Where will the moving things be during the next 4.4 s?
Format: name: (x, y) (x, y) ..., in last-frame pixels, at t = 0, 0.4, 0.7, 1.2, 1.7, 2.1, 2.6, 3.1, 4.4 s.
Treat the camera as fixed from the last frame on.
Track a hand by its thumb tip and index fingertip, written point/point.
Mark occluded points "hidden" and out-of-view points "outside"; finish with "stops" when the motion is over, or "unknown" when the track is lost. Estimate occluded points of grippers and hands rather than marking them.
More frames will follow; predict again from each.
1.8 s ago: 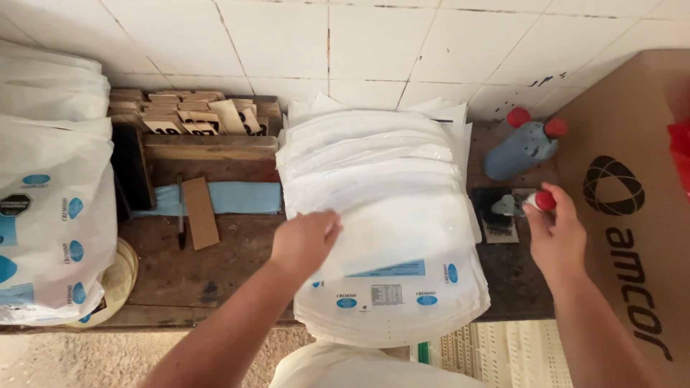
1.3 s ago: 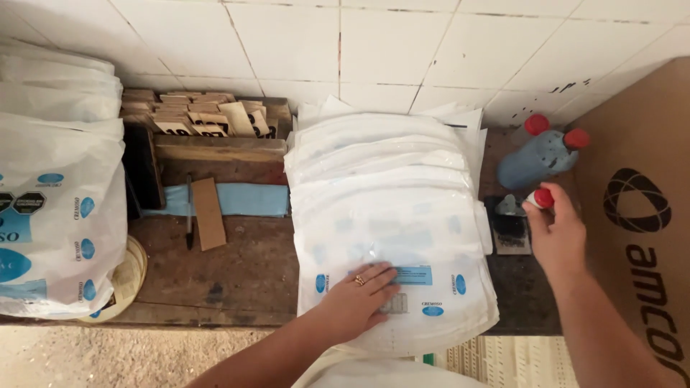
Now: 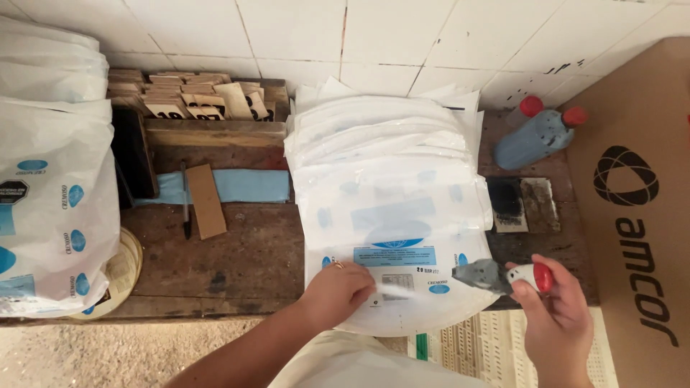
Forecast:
red-capped hand stamp: (502, 277) (436, 276) (493, 245) (521, 186) (522, 186) (538, 201) (423, 278) (495, 261) (531, 196)
white and blue plastic bag: (397, 262) (409, 228) (403, 228) hidden hidden hidden hidden hidden hidden
white and blue plastic bag: hidden (402, 278) (402, 278) (397, 277) (395, 268) (392, 221) (396, 211) hidden hidden
left hand: (368, 286)/(365, 297) (356, 246)/(354, 233) (376, 330)/(387, 302) (355, 306)/(359, 306) (342, 280)/(341, 276) (333, 235)/(331, 243) (366, 244)/(348, 190) (366, 313)/(371, 308) (366, 318)/(363, 317)
right hand: (518, 283)/(532, 260) (430, 287)/(445, 266) (511, 245)/(518, 225) (527, 189)/(536, 170) (531, 186)/(542, 170) (553, 204)/(569, 189) (420, 293)/(429, 268) (518, 263)/(522, 244) (539, 200)/(551, 180)

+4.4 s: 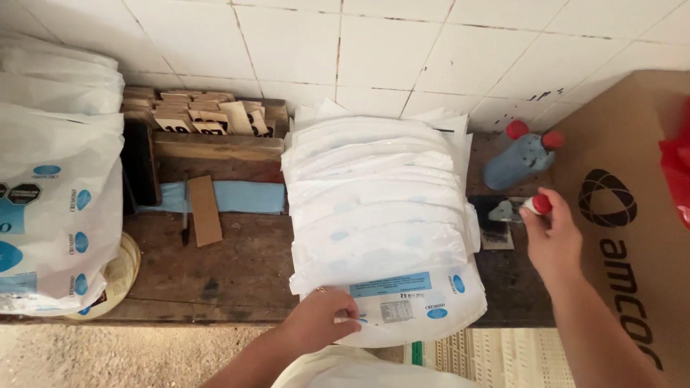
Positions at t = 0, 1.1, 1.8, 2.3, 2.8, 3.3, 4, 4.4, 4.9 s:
red-capped hand stamp: (520, 209) (429, 280) (497, 282) (447, 292) (495, 243) (511, 207) (529, 215) (421, 271) (467, 250)
white and blue plastic bag: (394, 293) (382, 221) hidden hidden hidden hidden hidden hidden hidden
white and blue plastic bag: hidden (389, 282) (391, 283) (394, 239) hidden hidden hidden hidden hidden
white and blue plastic bag: hidden hidden hidden (397, 290) (397, 290) (393, 292) (383, 261) (389, 218) hidden
left hand: (357, 324)/(354, 323) (364, 317)/(374, 279) (351, 286)/(353, 289) (332, 243)/(329, 247) (370, 325)/(383, 312) (362, 313)/(360, 316) (350, 268)/(343, 273) (342, 213)/(343, 201) (360, 300)/(367, 293)
right hand: (526, 212)/(539, 194) (430, 291)/(436, 266) (510, 293)/(525, 267) (447, 303)/(454, 281) (503, 249)/(512, 226) (514, 212)/(526, 193) (543, 220)/(562, 204) (421, 280)/(423, 266) (482, 250)/(488, 230)

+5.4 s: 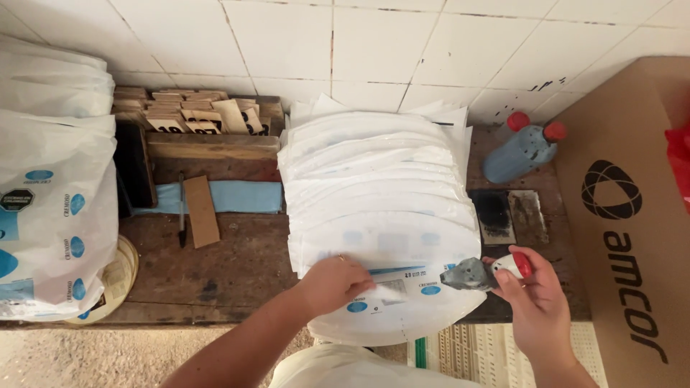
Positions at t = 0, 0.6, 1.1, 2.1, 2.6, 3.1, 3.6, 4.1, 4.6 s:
red-capped hand stamp: (486, 271) (422, 263) (530, 212) (524, 213) (526, 278) (424, 279) (526, 221) (506, 205) (504, 203)
white and blue plastic bag: hidden (394, 288) (394, 289) (390, 262) (391, 262) (392, 231) hidden hidden hidden
white and blue plastic bag: hidden hidden hidden hidden hidden (393, 291) (393, 291) (391, 295) (392, 252)
left hand: (372, 284)/(367, 288) (381, 319)/(392, 302) (368, 311)/(368, 309) (358, 268)/(343, 276) (359, 264)/(352, 277) (366, 261)/(393, 245) (364, 325)/(370, 315) (343, 315)/(363, 302) (339, 254)/(333, 276)
right hand: (506, 272)/(510, 250) (420, 271)/(425, 247) (535, 218)/(550, 198) (533, 217)/(552, 201) (537, 292)/(553, 269) (421, 289)/(428, 269) (533, 225)/(552, 206) (506, 211)/(519, 191) (503, 209)/(515, 190)

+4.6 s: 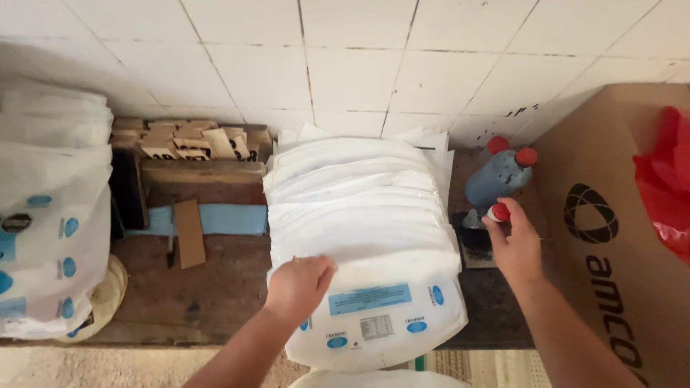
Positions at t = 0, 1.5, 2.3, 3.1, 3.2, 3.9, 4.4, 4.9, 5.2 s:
red-capped hand stamp: (487, 216) (499, 219) (485, 213) (430, 296) (456, 282) (473, 306) (422, 287) (524, 230) (506, 218)
white and blue plastic bag: hidden (377, 308) (375, 272) (375, 251) hidden hidden hidden hidden hidden
white and blue plastic bag: hidden hidden (377, 309) (377, 309) (380, 304) (375, 285) hidden hidden hidden
white and blue plastic bag: hidden hidden hidden hidden hidden hidden (385, 299) (386, 300) (387, 283)
left hand: (324, 266)/(318, 288) (347, 343)/(344, 347) (319, 283)/(320, 287) (347, 361)/(368, 340) (355, 353)/(360, 343) (343, 281)/(340, 294) (353, 360)/(384, 320) (354, 332)/(358, 326) (336, 283)/(334, 295)
right hand: (486, 221)/(498, 204) (503, 225)/(519, 200) (488, 216)/(501, 201) (429, 306)/(433, 281) (459, 287)/(470, 260) (478, 317)/(489, 287) (420, 295)/(420, 275) (528, 237)/(542, 212) (508, 223)/(519, 201)

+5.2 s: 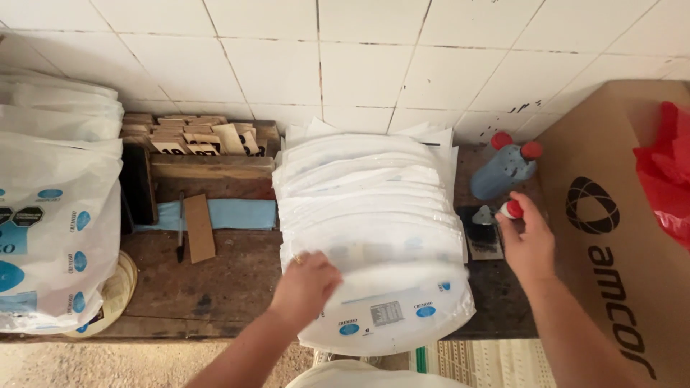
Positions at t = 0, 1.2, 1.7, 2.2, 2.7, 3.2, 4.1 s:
red-capped hand stamp: (498, 213) (411, 281) (478, 284) (508, 226) (486, 214) (494, 206) (454, 274)
white and blue plastic bag: (383, 278) (369, 227) hidden hidden hidden hidden hidden
white and blue plastic bag: hidden (375, 293) (378, 297) (380, 298) (373, 266) (366, 235) hidden
left hand: (332, 278)/(330, 291) (341, 275)/(357, 267) (343, 328)/(345, 329) (329, 337)/(343, 334) (315, 280)/(314, 285) (362, 304)/(365, 256) (340, 345)/(344, 338)
right hand: (500, 218)/(511, 197) (409, 289)/(411, 270) (488, 287)/(501, 259) (512, 231)/(524, 211) (485, 217)/(494, 200) (496, 211)/(515, 193) (463, 275)/(474, 252)

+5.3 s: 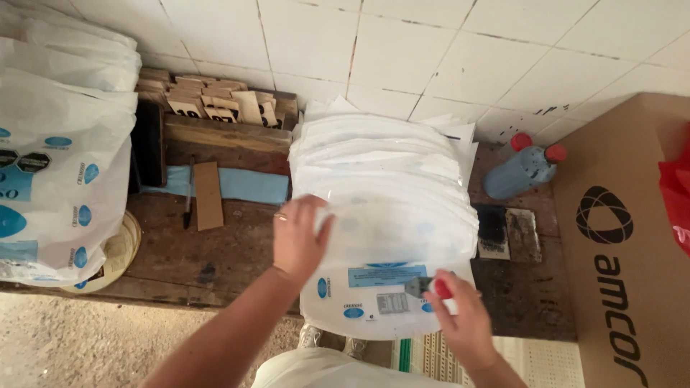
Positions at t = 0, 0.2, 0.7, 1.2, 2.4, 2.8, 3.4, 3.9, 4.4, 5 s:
red-capped hand stamp: (429, 287) (428, 280) (534, 235) (506, 212) (425, 284) (444, 265) (529, 232) (501, 217) (506, 211) (424, 291)
white and blue plastic bag: (386, 291) (386, 291) (392, 293) (387, 293) (389, 230) hidden hidden hidden hidden hidden
white and blue plastic bag: hidden hidden hidden hidden (384, 293) (384, 293) (388, 297) (392, 284) (392, 234) (384, 232)
left hand: (332, 216)/(323, 204) (374, 324)/(388, 309) (351, 330)/(362, 315) (350, 321)/(351, 320) (339, 220)/(338, 214) (356, 335)/(373, 316) (353, 320)/(353, 323) (357, 306)/(333, 317) (356, 245)/(345, 222) (344, 342)/(378, 303)
right hand: (431, 293)/(432, 280) (425, 290)/(432, 267) (539, 240)/(559, 220) (504, 217)/(515, 199) (427, 293)/(432, 270) (448, 268)/(459, 243) (534, 238)/(549, 220) (500, 222)/(511, 205) (506, 214)/(527, 200) (421, 302)/(430, 279)

